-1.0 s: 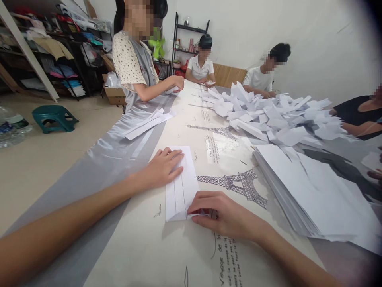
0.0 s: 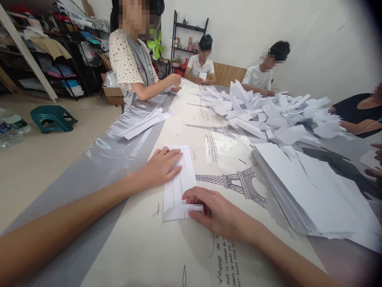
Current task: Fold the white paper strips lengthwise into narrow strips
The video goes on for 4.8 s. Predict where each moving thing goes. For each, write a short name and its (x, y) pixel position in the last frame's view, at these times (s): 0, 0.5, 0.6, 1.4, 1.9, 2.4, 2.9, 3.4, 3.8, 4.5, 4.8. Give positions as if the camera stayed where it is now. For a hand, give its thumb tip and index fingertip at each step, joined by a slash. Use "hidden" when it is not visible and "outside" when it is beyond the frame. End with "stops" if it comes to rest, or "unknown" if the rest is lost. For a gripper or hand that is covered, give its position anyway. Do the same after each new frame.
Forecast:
left hand: (182, 167)/(184, 158) (182, 167)/(184, 157) (182, 167)/(185, 157) (182, 167)/(184, 157) (181, 167)/(184, 158) (182, 166)/(182, 161) (190, 204)/(185, 193) (190, 206)/(183, 196) (190, 207)/(193, 212) (200, 215)/(191, 212) (199, 215)/(191, 202)
right hand: (194, 212)/(185, 203) (192, 214)/(188, 222) (192, 214)/(188, 222) (193, 213)/(200, 224) (199, 216)/(192, 222) (202, 216)/(187, 221) (198, 211)/(189, 211) (200, 211)/(196, 207) (200, 212)/(204, 208) (202, 210)/(206, 218) (203, 212)/(206, 219)

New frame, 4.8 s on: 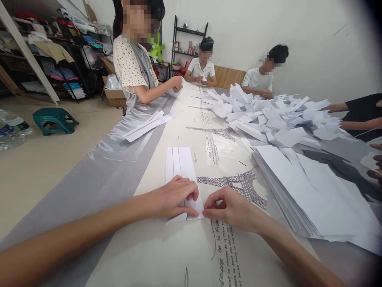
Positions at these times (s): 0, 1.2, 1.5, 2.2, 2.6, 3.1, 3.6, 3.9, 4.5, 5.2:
folded white paper strip: (188, 179) (193, 172) (230, 157) (197, 171) (197, 175) (196, 173) (197, 171) (198, 170) (197, 169) (188, 181)
left hand: (200, 217)/(193, 205) (194, 191)/(201, 187) (188, 173)/(187, 165) (195, 191)/(201, 179) (200, 217)/(199, 197) (199, 209)/(200, 199) (194, 202)/(192, 207) (196, 202)/(196, 204) (195, 192)/(193, 195) (183, 177)/(187, 166)
right hand: (205, 214)/(208, 222) (211, 198)/(205, 198) (240, 169)/(241, 166) (197, 189)/(196, 201) (212, 197)/(219, 208) (208, 209)/(201, 204) (207, 207)/(199, 205) (205, 200)/(201, 204) (205, 191)/(201, 191) (203, 217)/(198, 221)

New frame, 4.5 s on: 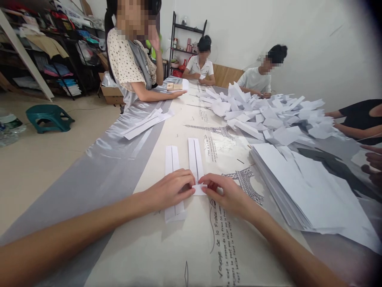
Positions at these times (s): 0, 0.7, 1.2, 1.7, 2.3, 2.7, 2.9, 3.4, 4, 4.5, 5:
folded white paper strip: (196, 167) (187, 178) stops
left hand: (194, 189)/(192, 192) (182, 174)/(186, 163) (184, 180)/(188, 164) (184, 180)/(188, 166) (184, 181)/(188, 167) (185, 181)/(188, 167) (184, 181)/(187, 166) (186, 181)/(190, 171) (188, 200)/(199, 190) (188, 204)/(198, 191) (193, 216)/(198, 189)
right hand: (204, 188)/(200, 188) (202, 213)/(197, 217) (197, 220)/(190, 223) (196, 224)/(193, 226) (193, 219)/(194, 226) (195, 216)/(201, 220) (193, 215)/(197, 217) (192, 217)/(198, 217) (194, 217)/(200, 222) (206, 219)/(195, 220) (208, 223)/(200, 222)

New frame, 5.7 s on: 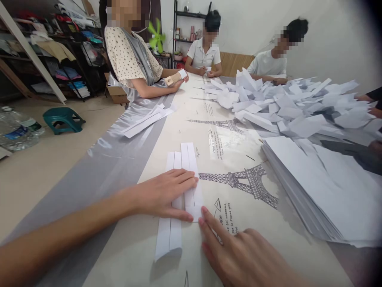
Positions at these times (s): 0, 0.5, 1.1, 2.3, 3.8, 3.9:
folded white paper strip: (191, 181) (190, 182) (187, 182) (192, 160) (187, 164) (188, 164)
long white paper strip with center seam: (171, 206) (165, 213) (151, 220) stops
left hand: (193, 223)/(200, 188) (190, 226)/(198, 185) (191, 224)/(200, 196) (179, 180)/(179, 185) stops
right hand: (217, 243)/(203, 226) (214, 231)/(207, 227) (205, 223)/(205, 223) (204, 184)/(204, 194) (194, 189)/(201, 192) (197, 187)/(202, 194)

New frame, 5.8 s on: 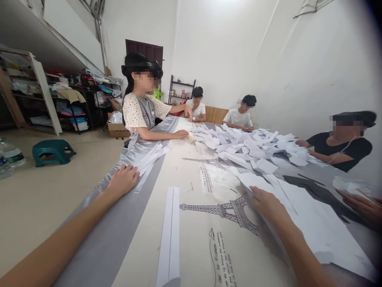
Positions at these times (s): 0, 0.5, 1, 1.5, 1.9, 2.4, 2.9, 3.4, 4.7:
white paper sheet: (269, 201) (254, 175) (197, 215) (200, 221) (196, 221) (201, 229) (197, 226) (196, 226) (200, 223)
left hand: (138, 174)/(138, 174) (157, 175)/(161, 169) (184, 195)/(190, 223) (176, 186)/(173, 199) (176, 186)/(172, 192) (181, 195)/(177, 202) (185, 199)/(179, 209) (183, 196)/(180, 205) (185, 199)/(183, 210)
right hand: (255, 196)/(250, 189) (258, 184)/(253, 183) (209, 204)/(204, 191) (207, 214)/(201, 203) (205, 221)/(196, 206) (202, 225)/(193, 200) (198, 217)/(191, 202) (206, 201)/(191, 203) (206, 202)/(185, 232)

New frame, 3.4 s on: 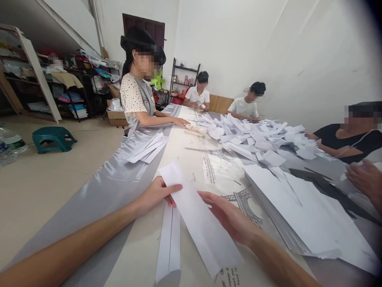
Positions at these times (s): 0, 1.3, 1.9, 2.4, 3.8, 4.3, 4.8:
white paper sheet: (198, 217) (202, 214) (200, 218) (201, 218) (201, 222) (185, 199) (182, 196)
left hand: (184, 187)/(181, 195) (186, 189)/(183, 200) (184, 185)/(184, 201) (183, 185)/(185, 202) (187, 195)/(174, 208) (174, 171)/(164, 180) (183, 186)/(171, 196)
right hand: (210, 192)/(193, 193) (210, 193)/(186, 224) (200, 213)/(192, 227) (201, 201)/(193, 222) (195, 212)/(194, 231) (201, 208)/(201, 229) (200, 209)/(199, 227)

